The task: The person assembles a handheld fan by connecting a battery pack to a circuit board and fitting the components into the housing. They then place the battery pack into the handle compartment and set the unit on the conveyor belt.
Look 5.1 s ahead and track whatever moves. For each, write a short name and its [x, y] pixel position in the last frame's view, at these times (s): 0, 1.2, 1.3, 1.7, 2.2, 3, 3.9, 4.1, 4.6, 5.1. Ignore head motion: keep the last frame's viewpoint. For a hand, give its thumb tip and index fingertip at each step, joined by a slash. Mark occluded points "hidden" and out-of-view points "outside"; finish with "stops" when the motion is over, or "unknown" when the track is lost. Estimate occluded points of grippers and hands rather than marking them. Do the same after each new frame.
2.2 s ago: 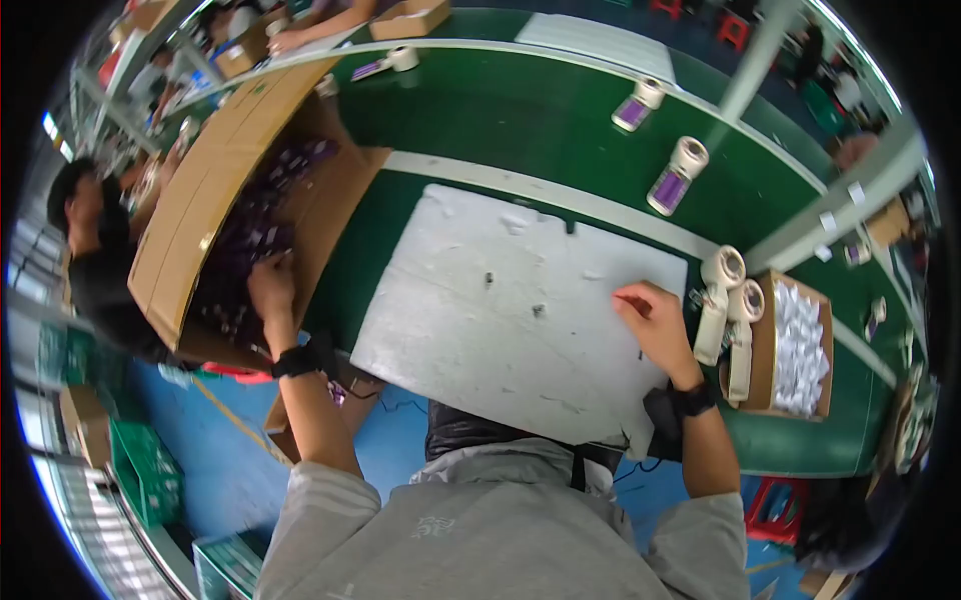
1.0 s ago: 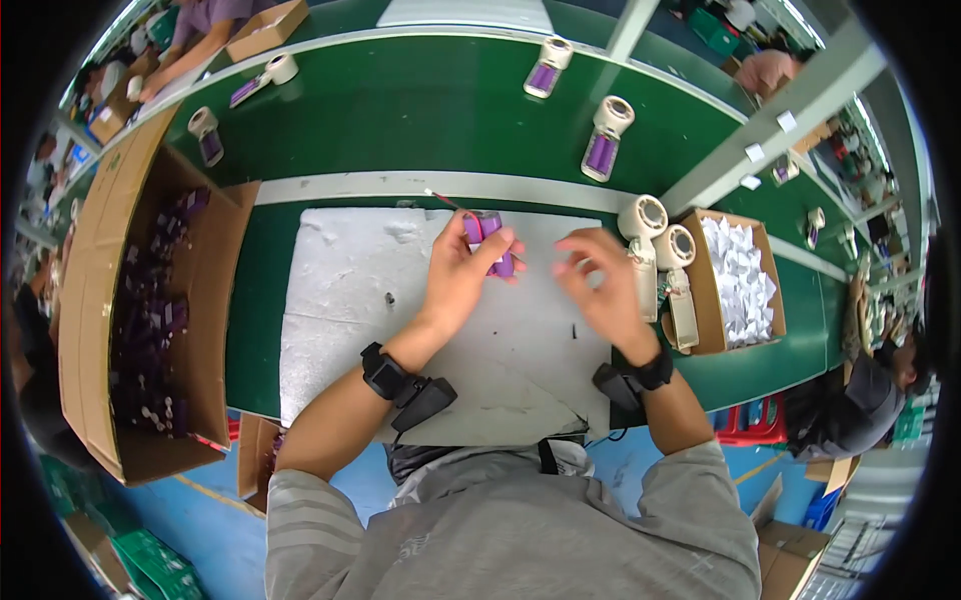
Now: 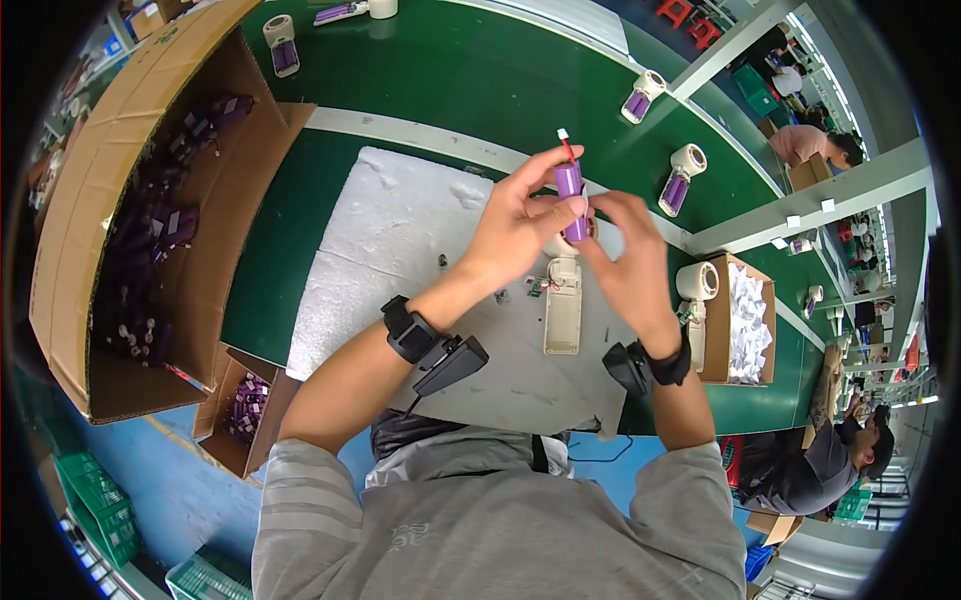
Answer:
purple battery pack with red lead: [572, 201] [597, 297] [592, 296] [581, 294] [567, 254] [596, 286] [570, 312] stops
left hand: [576, 192]/[574, 145] [602, 310]/[627, 280] [601, 311]/[622, 279] [596, 306]/[611, 271] [564, 260]/[575, 232] [524, 296]/[533, 262] [531, 301]/[541, 285] stops
right hand: [568, 236]/[585, 210] [586, 320]/[577, 308] [578, 315]/[571, 304] [577, 310]/[570, 305] [620, 293]/[615, 297] [569, 285]/[581, 270] [550, 308]/[556, 297] [549, 302]/[559, 293] [550, 307]/[557, 296] [550, 310]/[554, 301]

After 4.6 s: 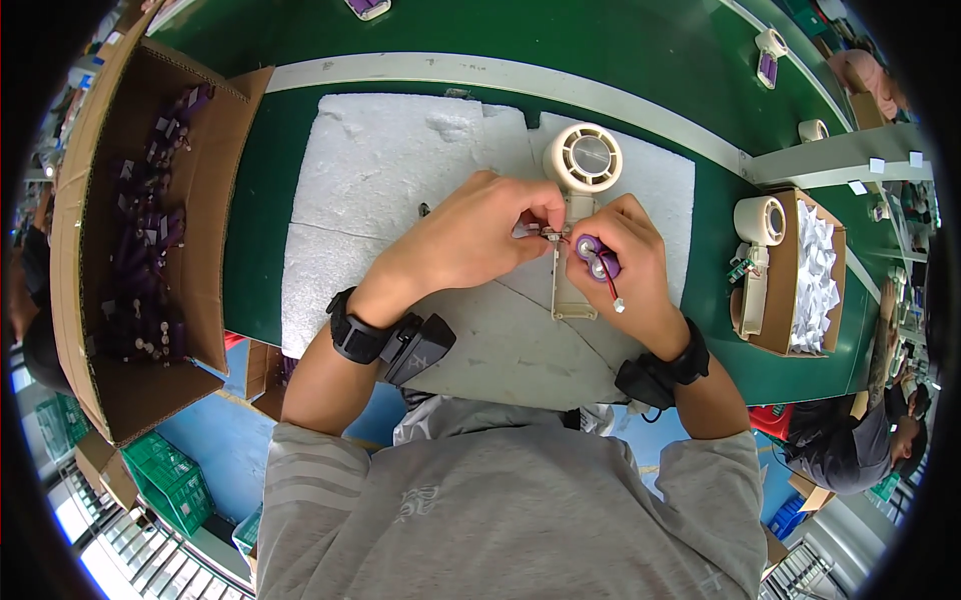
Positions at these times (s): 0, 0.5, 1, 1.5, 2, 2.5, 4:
purple battery pack with red lead: [598, 258] [595, 262] [586, 266] [564, 242] [537, 232] [607, 240] [645, 228]
cream handheld fan housing: [578, 217] [580, 219] [578, 219] [541, 211] [528, 209] [570, 221] [575, 220]
left hand: [543, 247]/[552, 226] [544, 246]/[558, 224] [529, 228]/[558, 227] [513, 237]/[526, 212] [509, 236]/[532, 175] [548, 243]/[567, 199] [560, 233]/[587, 212]
right hand: [573, 251]/[578, 240] [573, 256]/[574, 246] [565, 263]/[567, 245] [543, 251]/[551, 237] [526, 241]/[532, 218] [582, 240]/[586, 222] [614, 214]/[623, 190]

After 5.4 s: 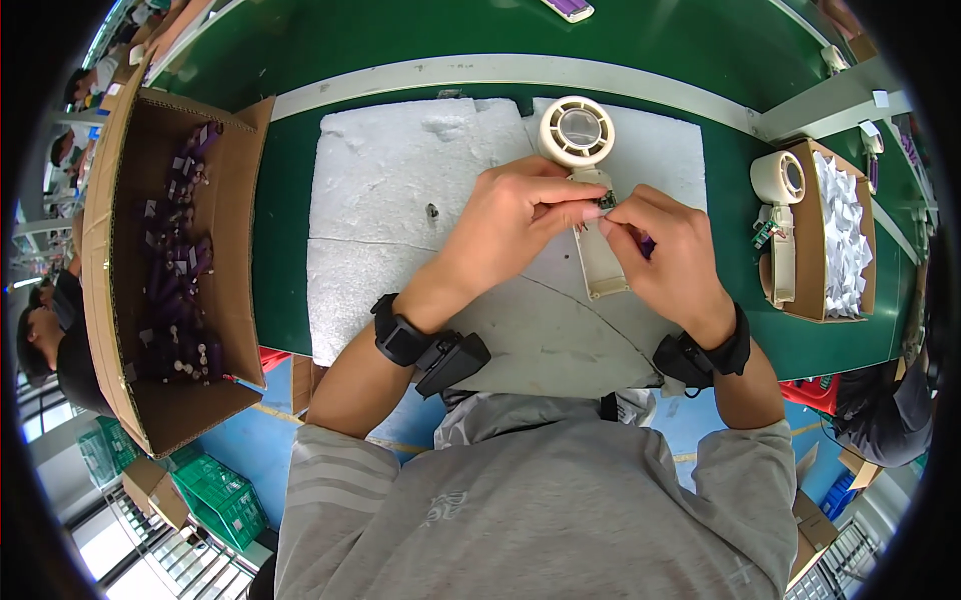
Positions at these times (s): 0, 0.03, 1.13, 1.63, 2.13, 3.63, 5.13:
purple battery pack with red lead: [644, 243] [642, 244] [577, 270] [635, 231] [649, 204] [604, 252] [537, 225]
cream handheld fan housing: [590, 196] [590, 197] [528, 243] [581, 219] [599, 205] [478, 240] [512, 160]
left hand: [585, 215]/[599, 188] [584, 215]/[599, 189] [597, 213]/[622, 187] [630, 202]/[641, 176] [639, 185]/[651, 164] [589, 225]/[604, 190] [569, 208]/[593, 183]
right hand: [615, 222]/[619, 224] [613, 225]/[616, 227] [619, 214]/[618, 204] [640, 184]/[639, 151] [651, 168]/[648, 146] [693, 226]/[630, 166] [586, 294]/[595, 250]

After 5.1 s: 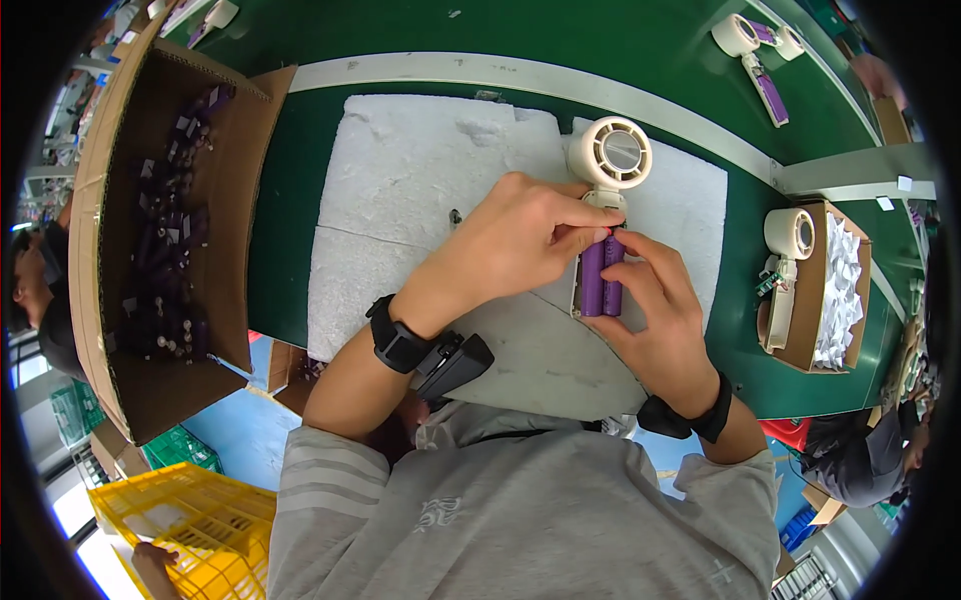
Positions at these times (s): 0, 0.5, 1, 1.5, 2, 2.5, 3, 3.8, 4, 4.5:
purple battery pack with red lead: [601, 274] [593, 278] [587, 275] [598, 359] [680, 404] [819, 104] stops
cream handheld fan housing: [605, 214] [598, 222] [594, 220] [603, 305] [712, 357] [814, 83] stops
purple battery pack with red lead: hidden hidden hidden hidden hidden hidden hidden [230, 185] [563, 255] [665, 223]
cream handheld fan housing: [785, 274] [785, 274] [785, 274] [785, 274] [785, 274] [785, 274] [771, 249] [585, 199] [577, 209] [577, 209]
left hand: [594, 234]/[621, 213] [592, 274]/[622, 219] [594, 271]/[620, 215] [616, 277]/[640, 219] [585, 225]/[606, 173] [574, 163]/[571, 138] [218, 201]/[202, 202] [148, 195]/[195, 182] [398, 210]/[464, 207] [544, 219]/[537, 191]
right hand: [593, 318]/[612, 279] [586, 324]/[617, 300] [597, 313]/[625, 260] [632, 246]/[633, 236] [595, 276]/[603, 206] [671, 66]/[690, 25] [761, 195]/[766, 152] [586, 154]/[581, 93] [601, 176]/[604, 70] [638, 222]/[645, 206]

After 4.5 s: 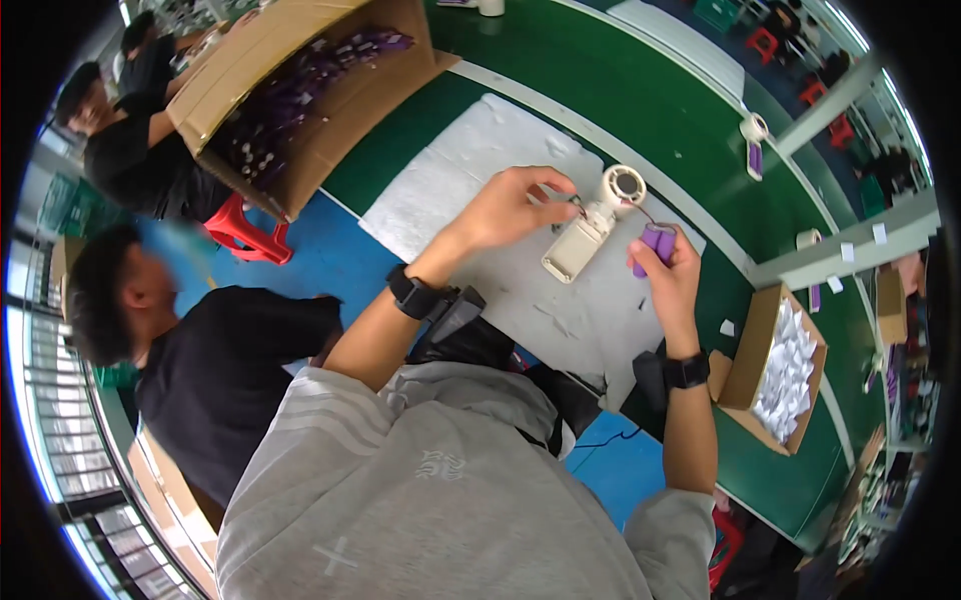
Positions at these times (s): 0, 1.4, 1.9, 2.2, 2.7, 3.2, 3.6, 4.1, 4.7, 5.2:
purple battery pack with red lead: [652, 249] [630, 280] [628, 280] [630, 282] [632, 293] [656, 283] [651, 281] [647, 280] [640, 282] [658, 277]
cream handheld fan housing: [596, 223] [622, 243] stops
left hand: [575, 213]/[576, 198] [593, 266]/[610, 248] [586, 242]/[605, 245] [595, 255]/[610, 249] [622, 240]/[611, 253] [619, 227]/[601, 248] [618, 232]/[600, 249] [604, 254]/[610, 247] [601, 249]/[620, 231] [614, 256]/[637, 235]
right hand: [633, 241]/[641, 235] [607, 265]/[623, 256] [610, 267]/[624, 257] [609, 269]/[626, 255] [607, 278]/[620, 267] [636, 253]/[640, 251] [629, 253]/[633, 244] [619, 258]/[621, 251] [617, 258]/[618, 250] [632, 252]/[643, 235]

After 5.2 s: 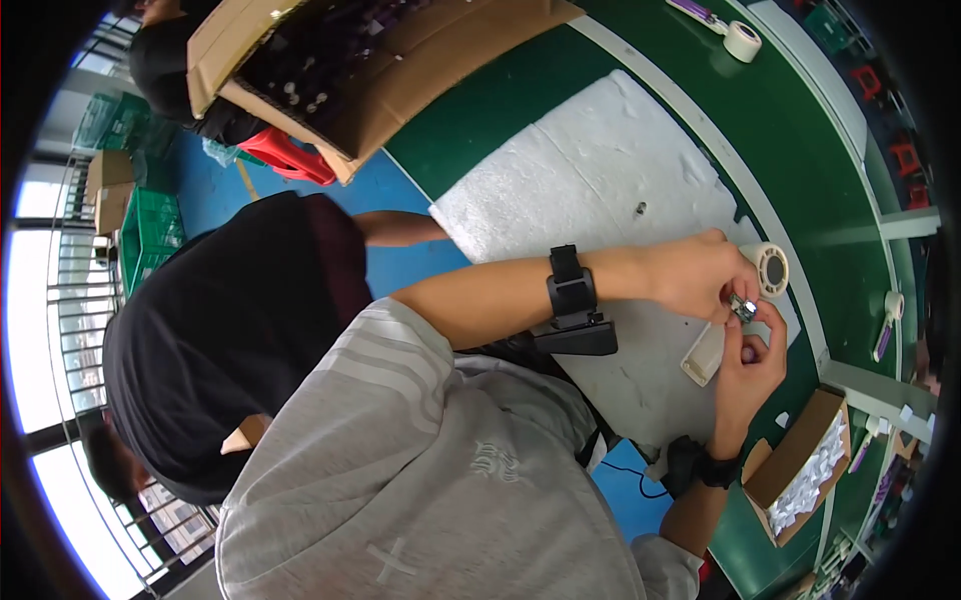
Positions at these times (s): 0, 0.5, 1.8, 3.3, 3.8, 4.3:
purple battery pack with red lead: [749, 352] [744, 349] [746, 356] [757, 375] [743, 357] [749, 371]
cream handheld fan housing: [736, 310] [736, 310] [736, 310] [736, 318] [741, 318] [745, 328]
left hand: [717, 316]/[747, 301] [711, 299]/[733, 297] [707, 320]/[732, 299] [728, 321]/[750, 322] [731, 324]/[752, 322] [737, 336]/[758, 336]
right hand: [734, 313]/[751, 299] [723, 317]/[748, 297] [729, 324]/[739, 310] [746, 388]/[752, 367] [755, 382]/[759, 372] [760, 388]/[762, 379]

